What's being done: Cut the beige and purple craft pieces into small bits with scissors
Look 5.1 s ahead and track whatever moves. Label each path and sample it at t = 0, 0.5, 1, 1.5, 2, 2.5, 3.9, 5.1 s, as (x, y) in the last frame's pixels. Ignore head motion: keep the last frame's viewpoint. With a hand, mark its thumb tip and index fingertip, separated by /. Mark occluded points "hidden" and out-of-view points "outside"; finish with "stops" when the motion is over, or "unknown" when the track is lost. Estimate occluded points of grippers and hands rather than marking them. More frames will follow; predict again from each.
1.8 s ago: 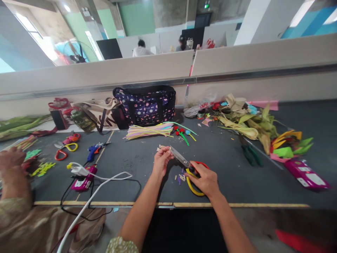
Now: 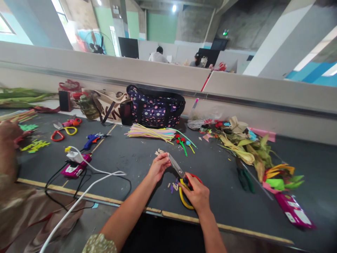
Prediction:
red and yellow handled scissors: (184, 177) (184, 177) (183, 177) (183, 177) (192, 172) (185, 176) stops
right hand: (182, 184)/(185, 173) (182, 183)/(185, 173) (182, 183)/(186, 173) (182, 183)/(186, 173) (188, 179)/(195, 171) (183, 182)/(188, 171) stops

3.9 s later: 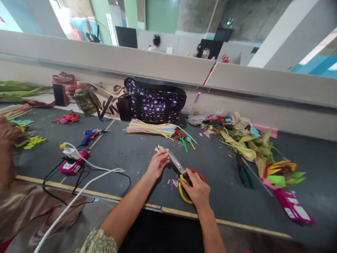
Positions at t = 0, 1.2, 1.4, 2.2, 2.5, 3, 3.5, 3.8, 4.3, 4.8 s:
red and yellow handled scissors: (184, 173) (184, 173) (184, 174) (185, 173) (184, 172) (184, 172) (184, 172) (193, 169) (194, 168) (198, 170)
small beige and purple craft piece: (167, 151) (168, 151) (168, 151) (168, 151) (168, 151) (167, 151) (167, 151) (169, 152) (159, 149) (161, 152)
left hand: (168, 155)/(168, 151) (170, 155)/(169, 153) (170, 155)/(169, 153) (170, 154)/(169, 151) (170, 155)/(169, 152) (170, 156)/(169, 153) (171, 156)/(170, 153) (170, 155)/(170, 152) (159, 150)/(159, 149) (158, 150)/(159, 149)
right hand: (182, 179)/(187, 169) (182, 179)/(186, 170) (182, 180)/(186, 170) (183, 179)/(188, 169) (182, 179)/(187, 169) (182, 179)/(187, 168) (183, 179)/(187, 169) (189, 174)/(196, 167) (189, 173)/(198, 167) (192, 173)/(201, 167)

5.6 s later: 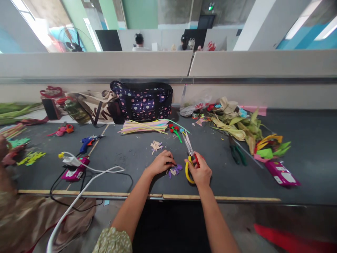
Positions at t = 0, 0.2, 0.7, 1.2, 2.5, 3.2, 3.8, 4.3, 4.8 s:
red and yellow handled scissors: (192, 155) (192, 155) (182, 160) (183, 153) (182, 154) (183, 155) (182, 155) (184, 154) (177, 158)
small beige and purple craft piece: hidden (173, 163) (162, 146) (172, 154) (175, 156) (176, 156) (177, 157) (166, 149) (160, 145)
left hand: (175, 166)/(176, 166) (174, 161)/(175, 162) (163, 147)/(163, 145) (174, 156)/(174, 150) (175, 156)/(174, 157) (177, 159)/(174, 158) (177, 159)/(176, 160) (168, 150)/(168, 151) (161, 147)/(160, 147)
right hand: (188, 160)/(195, 153) (188, 161)/(194, 153) (180, 166)/(184, 155) (181, 159)/(184, 151) (178, 159)/(180, 151) (177, 158)/(181, 151) (178, 158)/(181, 151) (180, 158)/(185, 151) (179, 163)/(178, 154)

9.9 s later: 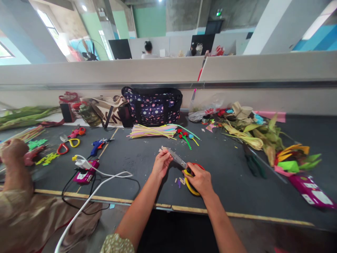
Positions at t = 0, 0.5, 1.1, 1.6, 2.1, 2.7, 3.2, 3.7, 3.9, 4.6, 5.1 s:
small beige and purple craft piece: (170, 152) (170, 151) (169, 152) (170, 152) (170, 152) (182, 164) (183, 165) (183, 167) (182, 164) (183, 165) (171, 152)
left hand: (171, 154)/(168, 152) (171, 154)/(169, 151) (171, 154)/(169, 153) (171, 154)/(169, 153) (171, 154)/(169, 152) (182, 166)/(181, 161) (184, 168)/(183, 165) (185, 168)/(184, 166) (183, 165)/(183, 164) (185, 166)/(184, 166) (172, 154)/(171, 154)

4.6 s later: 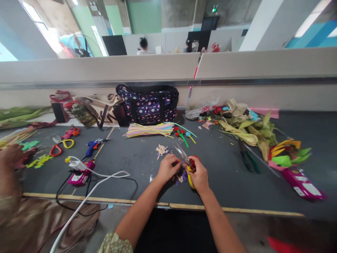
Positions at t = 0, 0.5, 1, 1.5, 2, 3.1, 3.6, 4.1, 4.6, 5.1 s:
red and yellow handled scissors: (188, 163) (185, 164) (185, 164) (185, 165) (185, 165) (188, 162) (192, 160) (192, 158) (192, 158) (198, 167)
small beige and purple craft piece: (181, 163) (168, 151) (167, 150) (167, 151) (167, 150) (168, 150) (169, 151) (158, 150) (158, 150) hidden
left hand: (182, 164)/(181, 164) (169, 152)/(169, 153) (168, 152)/(167, 153) (169, 153)/(168, 153) (169, 153)/(168, 153) (169, 152)/(169, 153) (168, 152)/(167, 153) (159, 151)/(160, 151) (156, 151)/(157, 150) (171, 173)/(172, 173)
right hand: (188, 167)/(188, 159) (185, 168)/(185, 161) (186, 169)/(184, 162) (186, 169)/(184, 163) (186, 171)/(184, 165) (187, 166)/(188, 163) (190, 164)/(193, 160) (191, 163)/(193, 159) (190, 162)/(194, 156) (197, 174)/(201, 164)

